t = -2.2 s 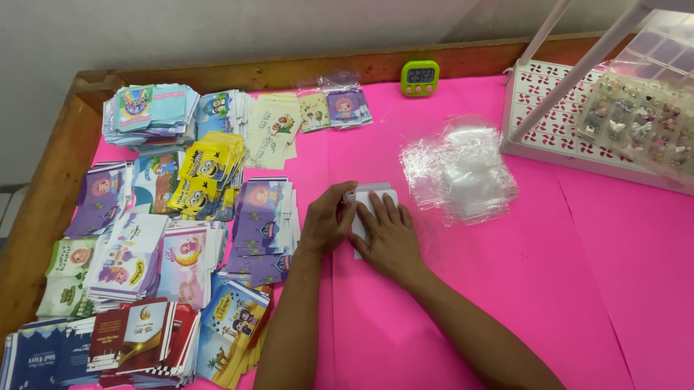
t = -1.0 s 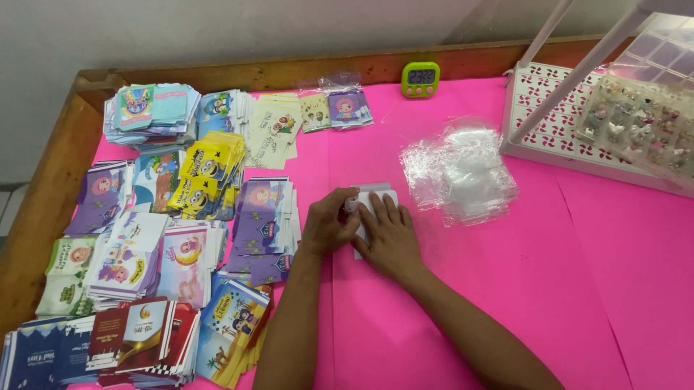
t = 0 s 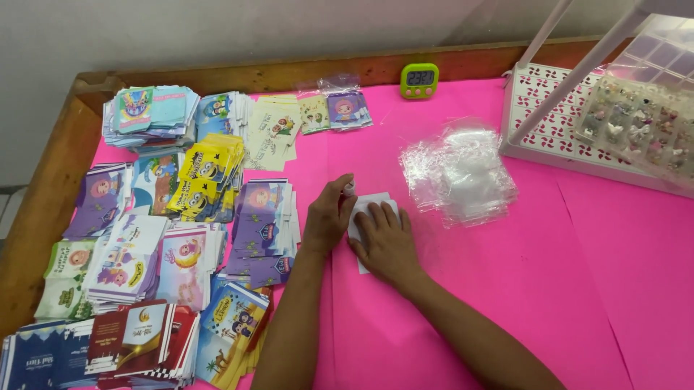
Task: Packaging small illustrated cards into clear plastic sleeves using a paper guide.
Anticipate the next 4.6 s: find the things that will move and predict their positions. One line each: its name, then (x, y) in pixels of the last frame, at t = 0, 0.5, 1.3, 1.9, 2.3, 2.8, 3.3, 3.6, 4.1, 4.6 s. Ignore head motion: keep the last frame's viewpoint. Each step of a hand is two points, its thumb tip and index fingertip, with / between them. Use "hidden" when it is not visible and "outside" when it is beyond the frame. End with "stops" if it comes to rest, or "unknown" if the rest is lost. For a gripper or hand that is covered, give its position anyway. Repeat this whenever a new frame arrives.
small purple glue stick: (348, 190) (352, 188) (354, 189) (364, 187) (367, 185) (373, 184) (379, 184) (382, 183) (382, 184) (373, 195)
left hand: (354, 196)/(350, 176) (358, 195)/(355, 174) (359, 195)/(357, 175) (368, 194)/(368, 173) (372, 194)/(372, 173) (378, 194)/(379, 172) (383, 192)/(384, 170) (388, 193)/(390, 169) (388, 193)/(387, 174) (369, 203)/(376, 179)

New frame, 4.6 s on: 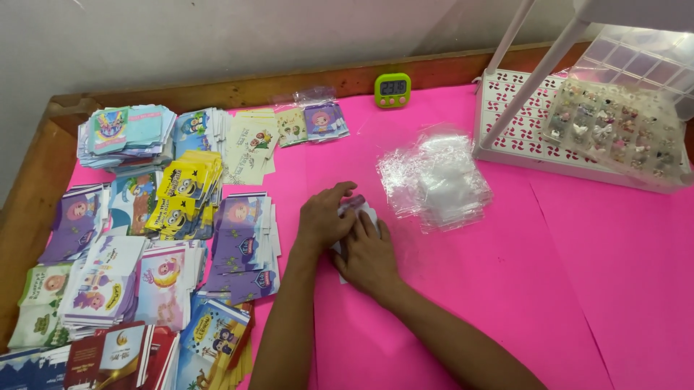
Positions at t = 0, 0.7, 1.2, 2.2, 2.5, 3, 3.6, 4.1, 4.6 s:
small purple glue stick: (351, 204) (285, 178) (286, 184) stops
left hand: (349, 212)/(354, 188) (292, 176)/(274, 164) (294, 196)/(277, 173) (316, 218)/(324, 219) (319, 217)/(329, 218) (331, 222)/(334, 218) (334, 215)/(330, 214) (338, 226)/(332, 215) (340, 236)/(334, 215)
right hand: (331, 254)/(338, 224) (331, 245)/(341, 218) (342, 238)/(344, 217) (330, 239)/(345, 215) (337, 235)/(346, 215) (343, 235)/(346, 214) (342, 237)/(345, 214) (352, 229)/(347, 215) (349, 231)/(349, 203)

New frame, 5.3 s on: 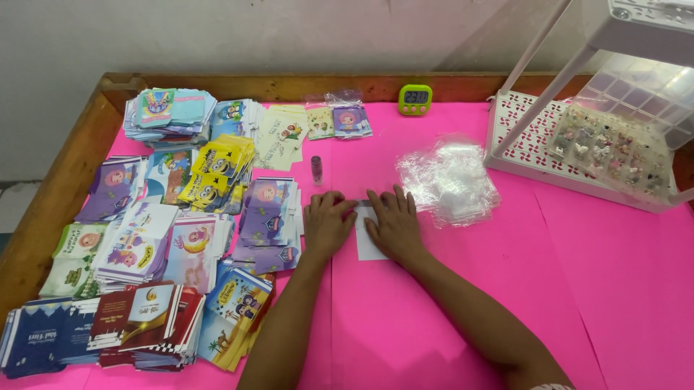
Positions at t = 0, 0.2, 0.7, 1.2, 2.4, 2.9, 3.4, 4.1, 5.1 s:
left hand: (354, 214)/(355, 205) (353, 214)/(353, 204) (355, 218)/(362, 204) (354, 219)/(362, 204) (356, 222)/(361, 201) (358, 222)/(363, 202) (357, 221)/(362, 201) (361, 231)/(364, 217) (365, 229)/(362, 202)
right hand: (367, 219)/(368, 192) (367, 220)/(368, 198) (366, 220)/(367, 202) (366, 220)/(372, 202) (369, 224)/(395, 203) (368, 226)/(381, 196) (375, 261)/(378, 235) (378, 243)/(386, 240) (383, 222)/(387, 213)

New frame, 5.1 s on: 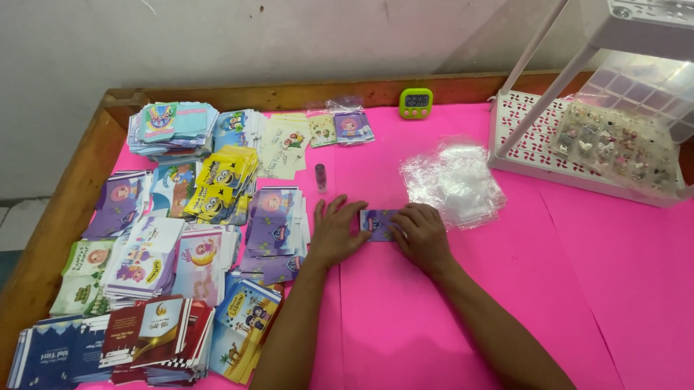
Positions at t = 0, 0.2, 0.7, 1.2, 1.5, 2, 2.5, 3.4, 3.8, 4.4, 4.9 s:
clear plastic sleeve: hidden hidden hidden hidden hidden hidden hidden hidden (417, 197) (375, 224) (375, 248)
left hand: (371, 234)/(367, 207) (372, 235)/(368, 215) (371, 226)/(369, 212) (384, 232)/(380, 212) (377, 225)/(375, 211) (373, 221)/(364, 208) (367, 224)/(363, 221) (359, 225)/(365, 215) (360, 226)/(366, 222) (366, 216)/(362, 223) (373, 229)/(371, 226)
right hand: (389, 226)/(392, 218) (385, 229)/(389, 207) (383, 233)/(385, 216) (382, 234)/(384, 215) (383, 233)/(387, 215) (387, 229)/(388, 207) (389, 232)/(385, 207) (398, 217)/(417, 194) (415, 218)/(410, 208) (388, 232)/(382, 230) (394, 220)/(396, 194)

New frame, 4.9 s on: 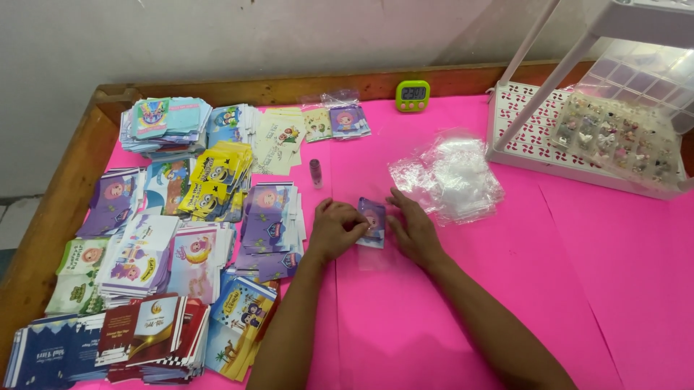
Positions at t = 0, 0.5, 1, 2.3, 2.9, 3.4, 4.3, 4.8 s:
purple illustrated card with white back: (371, 222) (370, 219) (365, 215) (358, 197) (359, 201) (360, 203) (359, 205) (353, 206)
clear plastic sleeve: (371, 245) (369, 248) (368, 253) (384, 244) (393, 245) (390, 248) stops
left hand: (369, 226)/(367, 222) (373, 223)/(369, 219) (365, 216)/(361, 215) (360, 217)/(354, 204) (361, 217)/(355, 211) (361, 220)/(356, 213) (361, 218)/(349, 182) (353, 214)/(343, 188)
right hand: (390, 216)/(392, 189) (385, 224)/(384, 219) (380, 232)/(379, 223) (381, 222)/(379, 221) (386, 219)/(381, 214) (386, 217)/(382, 213) (387, 217)/(383, 214) (387, 223)/(382, 209)

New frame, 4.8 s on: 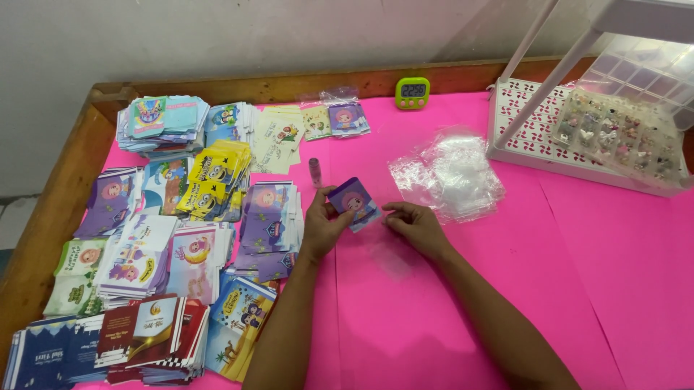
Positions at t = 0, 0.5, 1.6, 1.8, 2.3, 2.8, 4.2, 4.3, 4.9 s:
purple illustrated card with white back: (354, 205) (349, 199) (359, 203) (360, 204) (360, 209) (361, 213) (374, 224) stops
left hand: (354, 213)/(343, 186) (349, 205)/(330, 185) (358, 207)/(336, 188) (359, 209)/(338, 187) (357, 210)/(348, 183) (356, 207)/(355, 186) (370, 213)/(370, 196) (370, 213)/(371, 196) (373, 222)/(360, 183)

